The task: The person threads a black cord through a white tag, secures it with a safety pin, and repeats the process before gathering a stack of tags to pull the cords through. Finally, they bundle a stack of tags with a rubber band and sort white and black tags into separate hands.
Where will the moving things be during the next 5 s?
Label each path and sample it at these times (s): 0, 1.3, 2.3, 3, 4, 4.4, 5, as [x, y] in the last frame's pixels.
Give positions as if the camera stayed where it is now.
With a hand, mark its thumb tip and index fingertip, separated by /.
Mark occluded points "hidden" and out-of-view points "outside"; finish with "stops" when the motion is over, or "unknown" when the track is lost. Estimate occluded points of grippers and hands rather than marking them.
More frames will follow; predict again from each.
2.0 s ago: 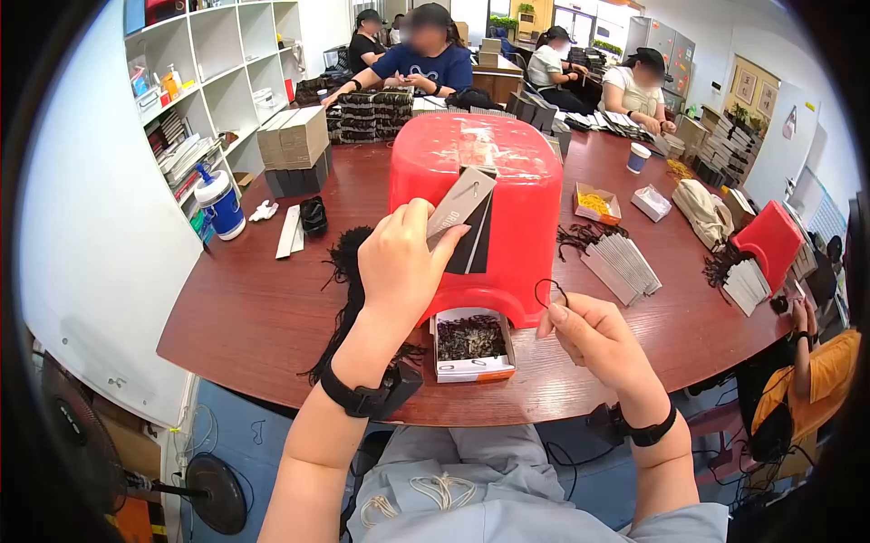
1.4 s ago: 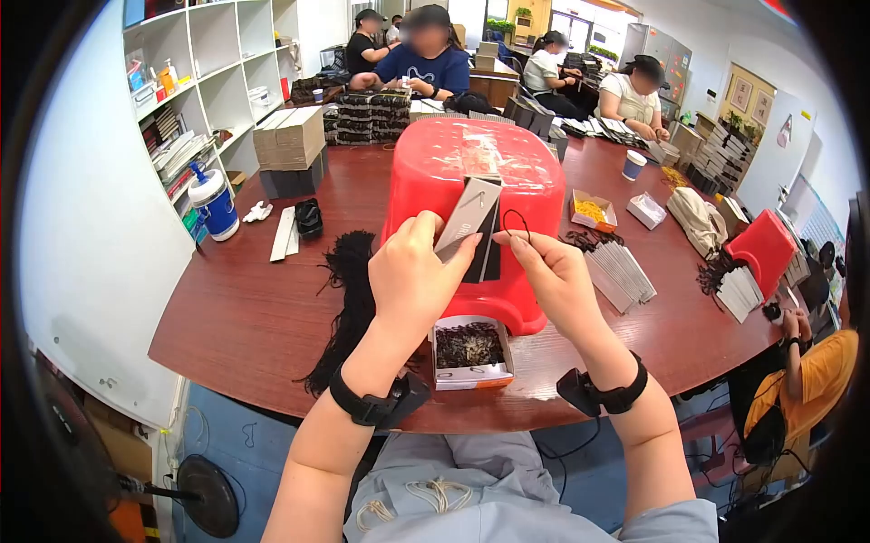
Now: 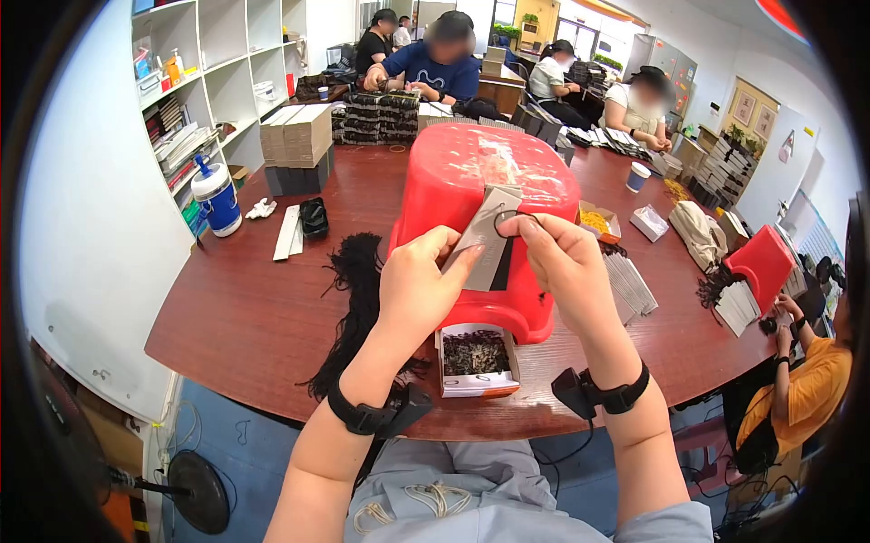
grey paper hang tag with black backing: [484, 231] [493, 290] [505, 409] [573, 379] [605, 307] stops
black cord with safety pin: [506, 221] [506, 255] [565, 327] [556, 331] hidden hidden hidden
left hand: [476, 252]/[462, 250] [479, 294]/[486, 275] [511, 387]/[520, 368] [562, 362]/[561, 351] [392, 356]/[396, 347] [393, 353]/[393, 351] [479, 352]/[479, 341]
right hand: [524, 223]/[502, 229] [508, 228]/[502, 223] [604, 277]/[598, 267] [608, 339]/[600, 326] [619, 300]/[624, 289] [604, 327]/[603, 316] [494, 354]/[494, 353]

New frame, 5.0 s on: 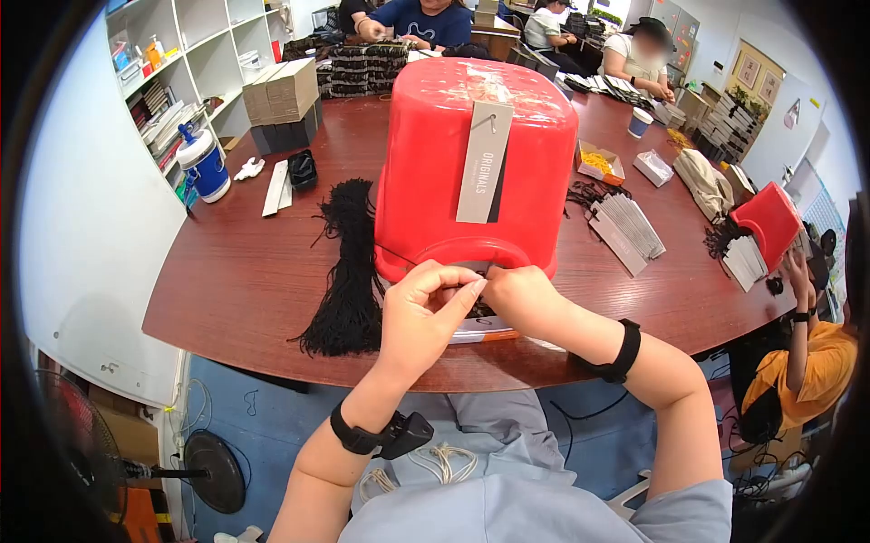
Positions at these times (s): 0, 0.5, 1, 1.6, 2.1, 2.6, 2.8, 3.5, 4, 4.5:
black cord with safety pin: [406, 261] [411, 263] [413, 266] [423, 277] [469, 348] [468, 351] [501, 345] [504, 331] [512, 313] [512, 359]
left hand: [475, 289]/[475, 278] [479, 290]/[481, 280] [474, 283]/[476, 276] [494, 318]/[493, 310] [450, 377]/[458, 370] [448, 319]/[459, 315] [493, 365]/[502, 358] [486, 347]/[493, 334] [504, 337]/[505, 319] [505, 355]/[515, 336]
right hand: [494, 297]/[494, 295] [502, 258]/[493, 256] [503, 258]/[494, 255] [518, 288]/[487, 298] [489, 320]/[477, 309] [490, 385]/[490, 366] [527, 320]/[509, 309] [521, 321]/[508, 311] [542, 296]/[544, 291] [518, 329]/[505, 331]

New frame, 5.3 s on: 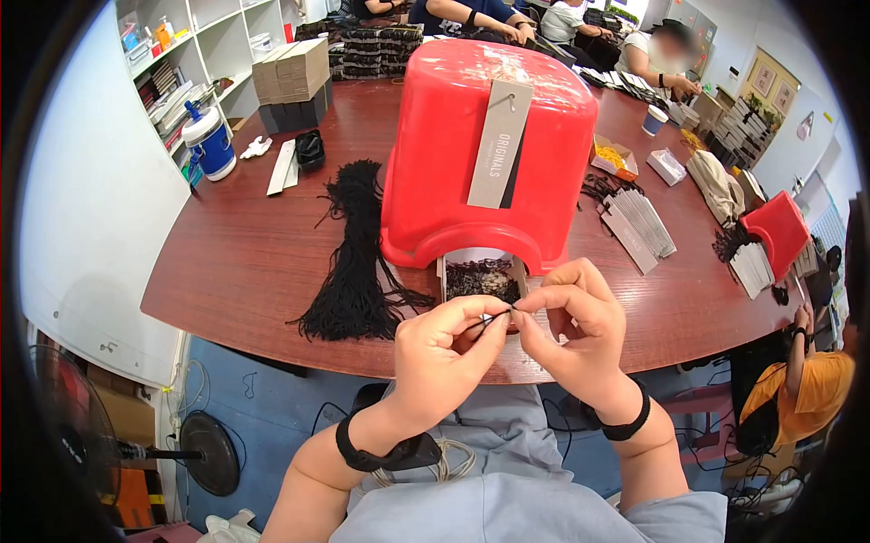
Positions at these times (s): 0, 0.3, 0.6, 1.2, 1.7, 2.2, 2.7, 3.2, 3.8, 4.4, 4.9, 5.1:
black cord with safety pin: [500, 315] [501, 325] [497, 321] [526, 321] [521, 331] [522, 340] [522, 332] [532, 321] [570, 179] [566, 162] [527, 120] [528, 124]
left hand: [505, 323]/[508, 306] [506, 330]/[510, 310] [507, 325]/[511, 307] [504, 325]/[512, 309] [497, 334]/[508, 315] [501, 347]/[516, 315] [488, 348]/[490, 335] [521, 342]/[529, 324] [477, 116]/[464, 95] [497, 104]/[485, 87] stops
right hand: [512, 326]/[522, 307] [518, 326]/[527, 303] [523, 327]/[522, 310] [535, 322]/[519, 308] [531, 326]/[519, 317] [531, 335]/[519, 326] [559, 322]/[552, 324] [524, 334]/[512, 289] [597, 195]/[583, 191] [598, 182]/[580, 185] [568, 134]/[547, 144] [554, 140]/[538, 154]

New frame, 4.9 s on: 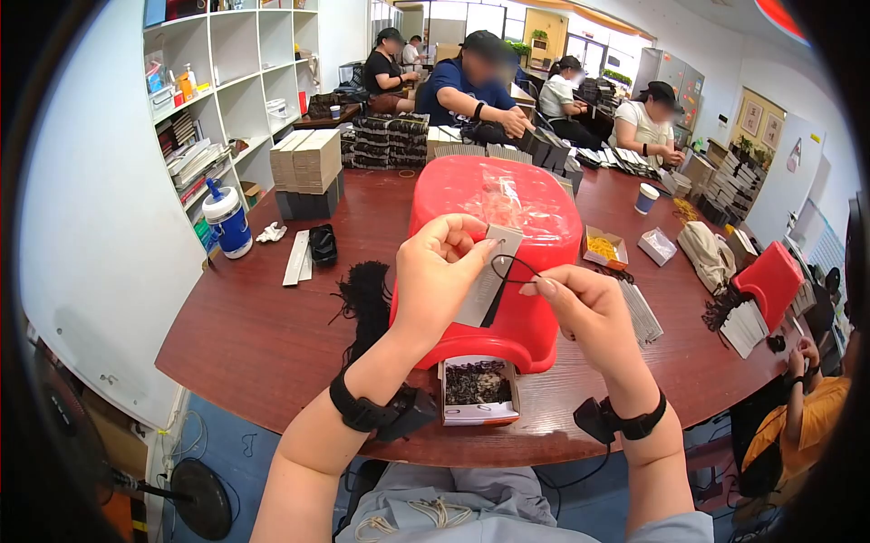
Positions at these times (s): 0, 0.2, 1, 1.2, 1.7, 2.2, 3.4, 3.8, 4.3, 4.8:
grey paper hang tag with black backing: [488, 277] [489, 278] [496, 277] [497, 277] [491, 275] [512, 282] [489, 350] [469, 397] [490, 437] [483, 455]
black cord with safety pin: [513, 269] [516, 259] [516, 261] [517, 262] [514, 264] [513, 262] [505, 306] [539, 328] [527, 390] [561, 387]
left hand: [491, 244]/[483, 231] [488, 247]/[480, 229] [489, 252]/[481, 234] [488, 255]/[480, 237] [487, 252]/[483, 240] [497, 272]/[484, 251] [471, 349]/[486, 324] [450, 388]/[464, 365] [479, 420]/[491, 388] [480, 437]/[489, 417]
right hand: [546, 282]/[529, 287] [538, 274]/[525, 283] [535, 281]/[522, 285] [535, 283]/[522, 287] [533, 285]/[520, 289] [533, 289]/[521, 294] [504, 274]/[499, 276] [610, 272]/[598, 291] [534, 382]/[523, 346] [628, 340]/[629, 344]

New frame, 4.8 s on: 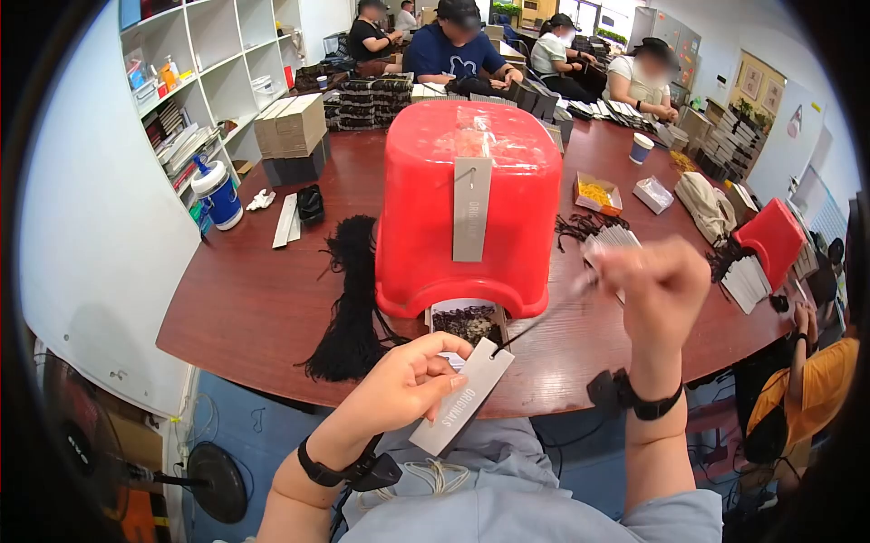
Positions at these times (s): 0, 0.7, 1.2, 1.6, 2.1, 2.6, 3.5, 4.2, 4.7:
grey paper hang tag with black backing: [462, 398] [598, 291] [600, 280] stops
left hand: [462, 379]/[471, 358] [540, 341]/[539, 324] [424, 322]/[426, 313] [387, 341]/[387, 336] [391, 335]/[388, 332] [404, 344]/[406, 339] [464, 320]/[465, 311] stops
right hand: [610, 261]/[611, 265] [601, 287]/[607, 296] [605, 272]/[610, 267] [565, 302]/[570, 299] [533, 318]/[541, 314] [510, 336]/[515, 328] [493, 320]/[494, 316] [488, 316]/[481, 298] [481, 328]/[476, 289]

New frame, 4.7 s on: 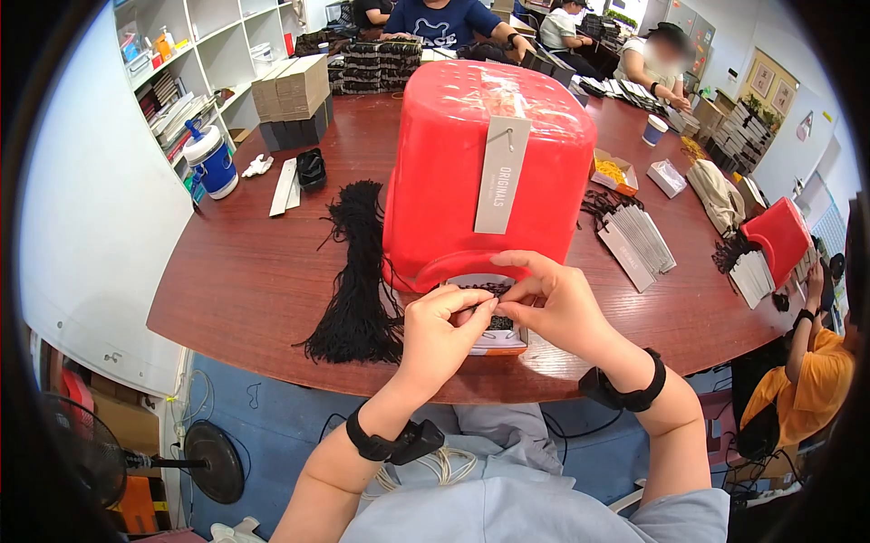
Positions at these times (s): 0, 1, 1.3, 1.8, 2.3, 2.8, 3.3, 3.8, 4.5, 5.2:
black cord with safety pin: [408, 288] [495, 332] [485, 319] [535, 339] [527, 323] [540, 319] [507, 342] [516, 327] [512, 334] [521, 329]
left hand: [487, 305]/[487, 297] [482, 312]/[503, 309] [465, 288]/[478, 279] [517, 355]/[533, 341] [502, 343]/[514, 331] [521, 326]/[539, 326] [518, 348]/[525, 309] [514, 341]/[520, 333] [500, 327]/[513, 312] [497, 330]/[505, 313]
right hand: [505, 308]/[501, 265] [509, 355]/[492, 360] [498, 393]/[484, 386] [546, 322]/[528, 299] [545, 322]/[532, 302] [576, 298]/[564, 304] [527, 333]/[516, 323] [540, 323]/[525, 295] [525, 325]/[524, 310] [541, 328]/[520, 320]

